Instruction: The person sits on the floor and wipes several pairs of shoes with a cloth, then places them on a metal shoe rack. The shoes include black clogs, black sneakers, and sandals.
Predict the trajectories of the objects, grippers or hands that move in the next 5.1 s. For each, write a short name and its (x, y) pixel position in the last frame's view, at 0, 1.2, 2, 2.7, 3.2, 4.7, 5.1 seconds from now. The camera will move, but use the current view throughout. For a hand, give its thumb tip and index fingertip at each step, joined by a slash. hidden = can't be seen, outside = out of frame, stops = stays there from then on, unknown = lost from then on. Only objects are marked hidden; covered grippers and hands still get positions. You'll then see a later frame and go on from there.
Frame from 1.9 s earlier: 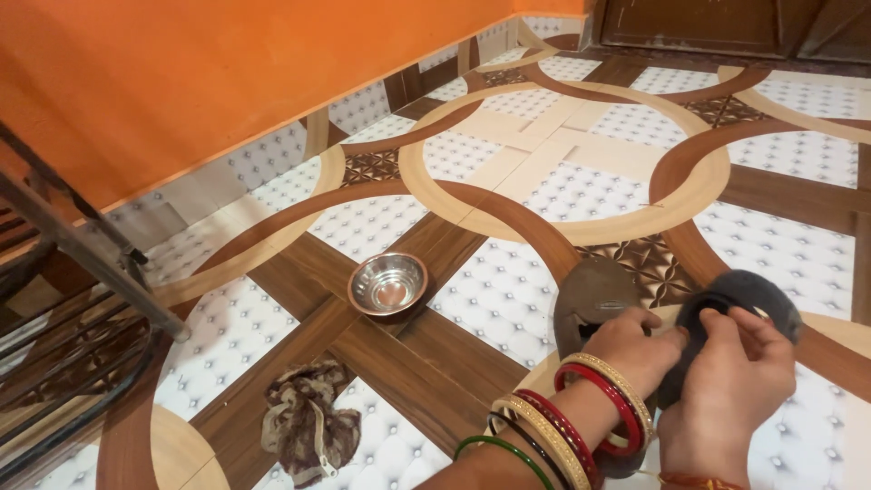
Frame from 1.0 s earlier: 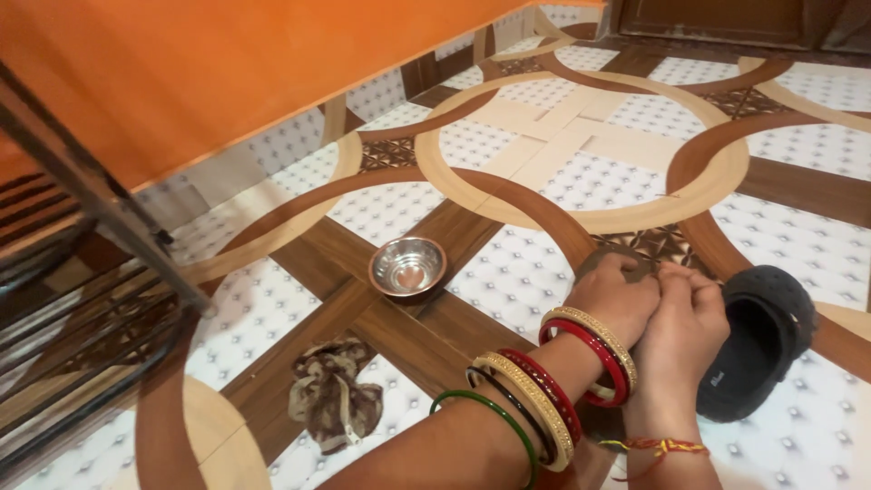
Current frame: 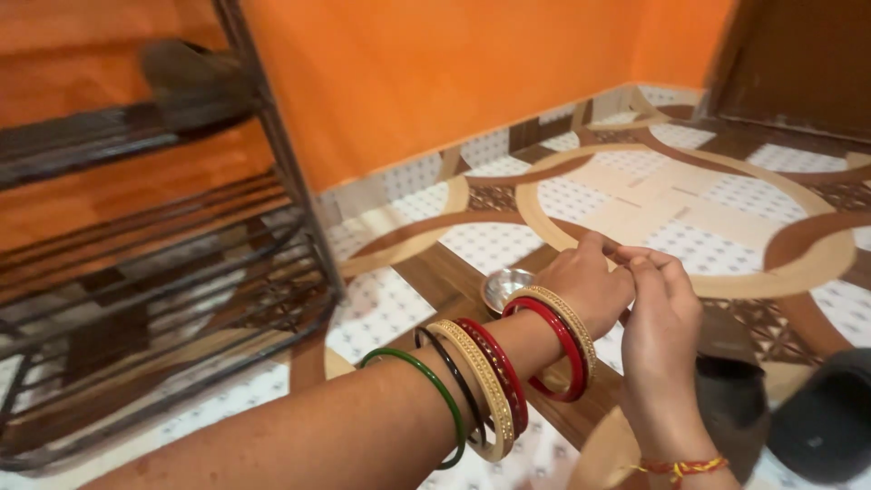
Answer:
left hand: (629, 268)/(605, 250) (399, 114)/(366, 82) (90, 28)/outside outside outside (100, 4)/outside outside
right hand: (645, 260)/(622, 259) (422, 121)/(406, 132) (165, 31)/(206, 26) outside outside outside outside

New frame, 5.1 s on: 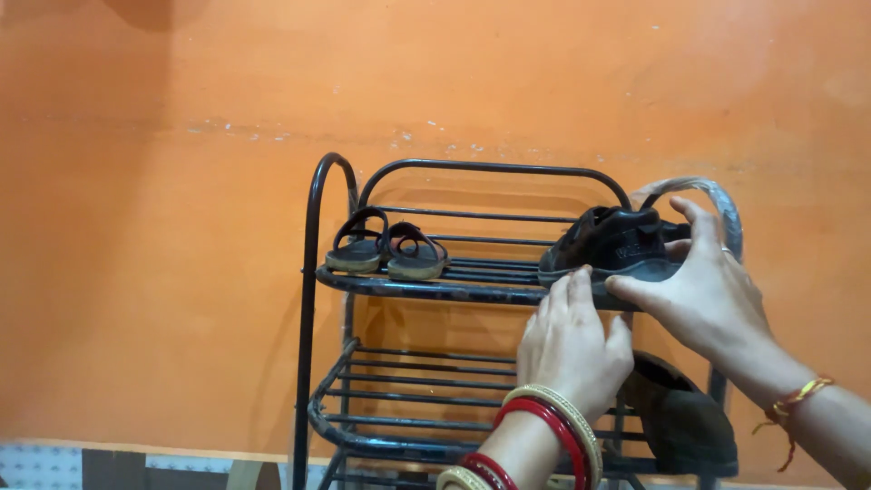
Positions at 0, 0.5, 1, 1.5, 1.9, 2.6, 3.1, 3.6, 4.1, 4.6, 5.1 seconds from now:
black sneaker: (612, 249) (628, 258) (625, 262) (611, 282) (608, 287) (656, 323) (799, 414) outside outside outside outside
left hand: (623, 316)/(578, 267) (653, 304)/(599, 277) (637, 295)/(595, 288) (606, 300)/(579, 312) (617, 309)/(574, 322) (669, 329)/(593, 352) (804, 407)/(699, 425) outside outside outside outside
right hand: (615, 283)/(688, 200) (627, 280)/(682, 222) (626, 308)/(698, 244) (628, 314)/(664, 277) (668, 303)/(653, 288) (718, 349)/(702, 328) outside/(831, 411) outside outside outside outside

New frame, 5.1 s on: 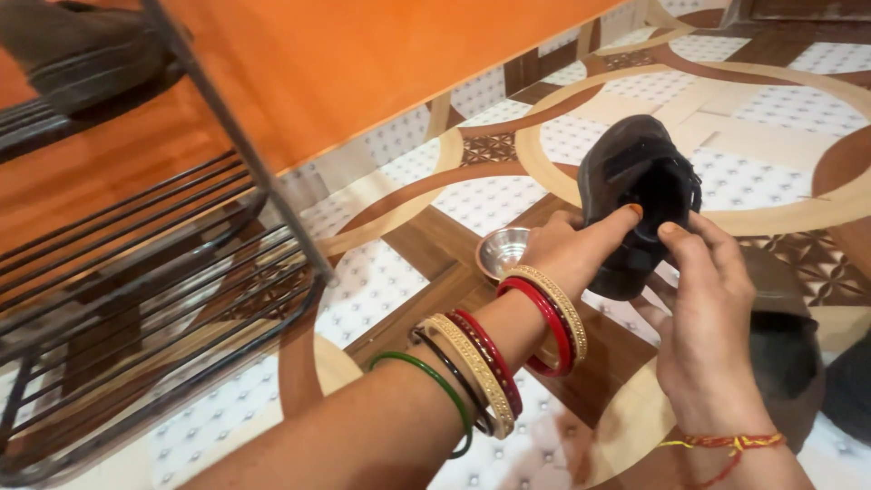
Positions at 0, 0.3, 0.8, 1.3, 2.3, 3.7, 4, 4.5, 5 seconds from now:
black sneaker: (636, 199) (648, 206) (629, 250) (655, 270) (715, 267) (717, 264) (729, 303) stops
left hand: (633, 210)/(590, 232) (642, 210)/(598, 241) (623, 242)/(601, 274) (650, 257)/(625, 296) (693, 254)/(665, 290) (674, 255)/(641, 268) (658, 260)/(625, 266) (624, 260)/(587, 260) (607, 259)/(567, 242)
right hand: (672, 232)/(678, 215) (674, 234)/(685, 221) (650, 262)/(658, 259) (672, 275)/(678, 278) (719, 271)/(738, 276) (691, 253)/(704, 248) (673, 256)/(690, 247) (638, 256)/(657, 237) (624, 255)/(631, 233)

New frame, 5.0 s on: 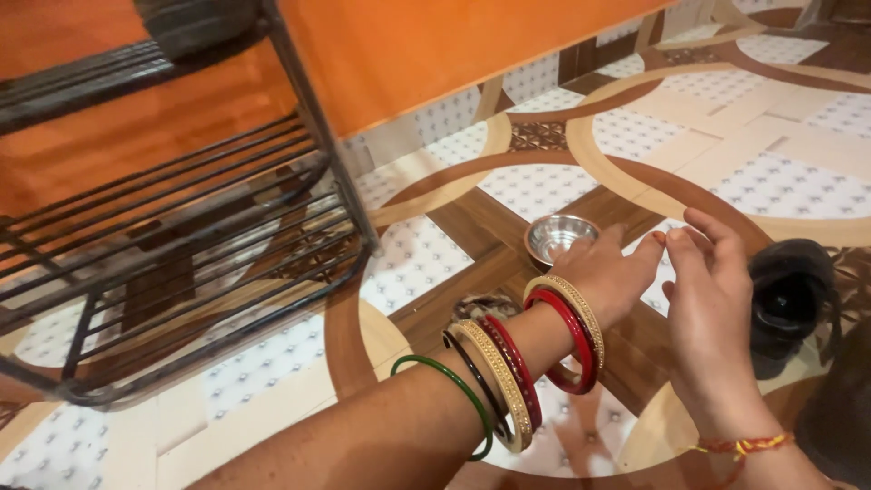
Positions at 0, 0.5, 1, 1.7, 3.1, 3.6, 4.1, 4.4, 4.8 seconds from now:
left hand: (659, 237)/(616, 223) (599, 202)/(563, 185) (518, 50)/(471, 11) outside outside outside outside outside outside
right hand: (678, 233)/(686, 216) (622, 193)/(615, 169) (546, 58)/(545, 28) outside outside outside outside outside outside

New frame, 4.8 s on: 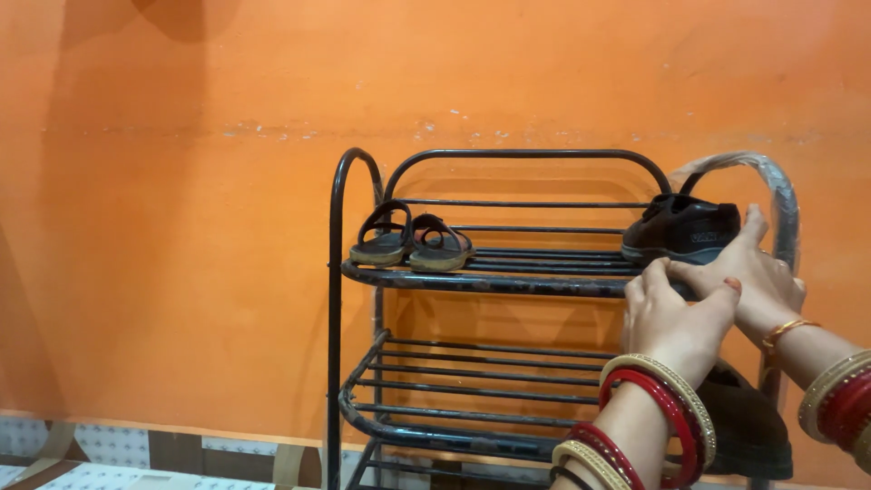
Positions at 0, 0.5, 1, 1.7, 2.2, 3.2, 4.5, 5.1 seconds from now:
black sneaker: (683, 233) (707, 220) (742, 247) (750, 285) (777, 325) outside outside outside
left hand: (736, 283)/(659, 264) (757, 283)/(669, 258) (795, 280)/(686, 267) (779, 306)/(696, 301) (800, 347)/(710, 341) outside outside unknown
right hand: (664, 268)/(757, 209) (697, 253)/(796, 195) (720, 291)/(841, 236) (728, 358)/(853, 291) (748, 416)/outside outside unknown

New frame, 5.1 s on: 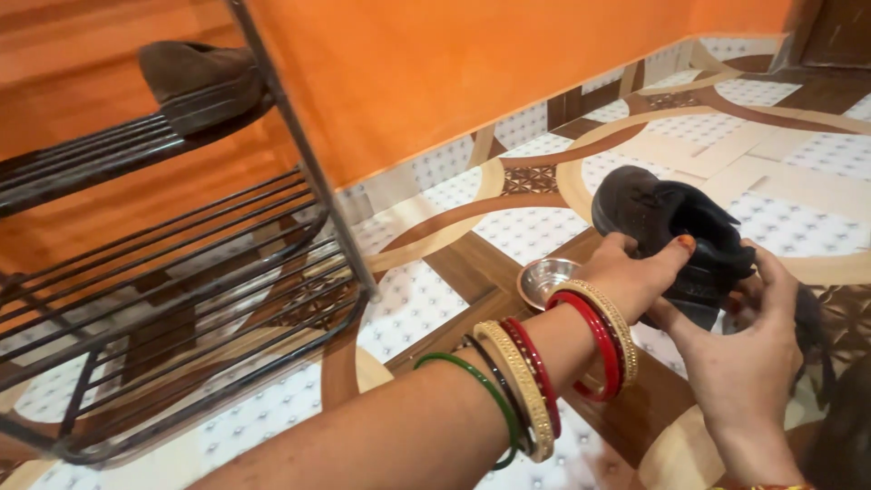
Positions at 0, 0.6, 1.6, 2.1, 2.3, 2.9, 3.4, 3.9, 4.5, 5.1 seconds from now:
black sneaker: (674, 238) (698, 257) (683, 291) (679, 284) (680, 282) (683, 304) (683, 304) (683, 304) hidden hidden
left hand: (691, 241)/(627, 248) (693, 256)/(658, 266) (674, 291)/(650, 302) (688, 290)/(670, 288) (677, 291)/(659, 287) (650, 307)/(628, 292) (644, 302)/(614, 269) (577, 293)/(534, 237) (439, 258)/(424, 191) (288, 238)/(291, 175)
right hand: (648, 302)/(744, 250) (669, 305)/(753, 272) (680, 315)/(702, 296) (682, 309)/(700, 290) (679, 303)/(697, 285) (665, 292)/(681, 275) (654, 285)/(648, 264) (589, 271)/(573, 241) (475, 225)/(466, 194) (351, 202)/(342, 171)

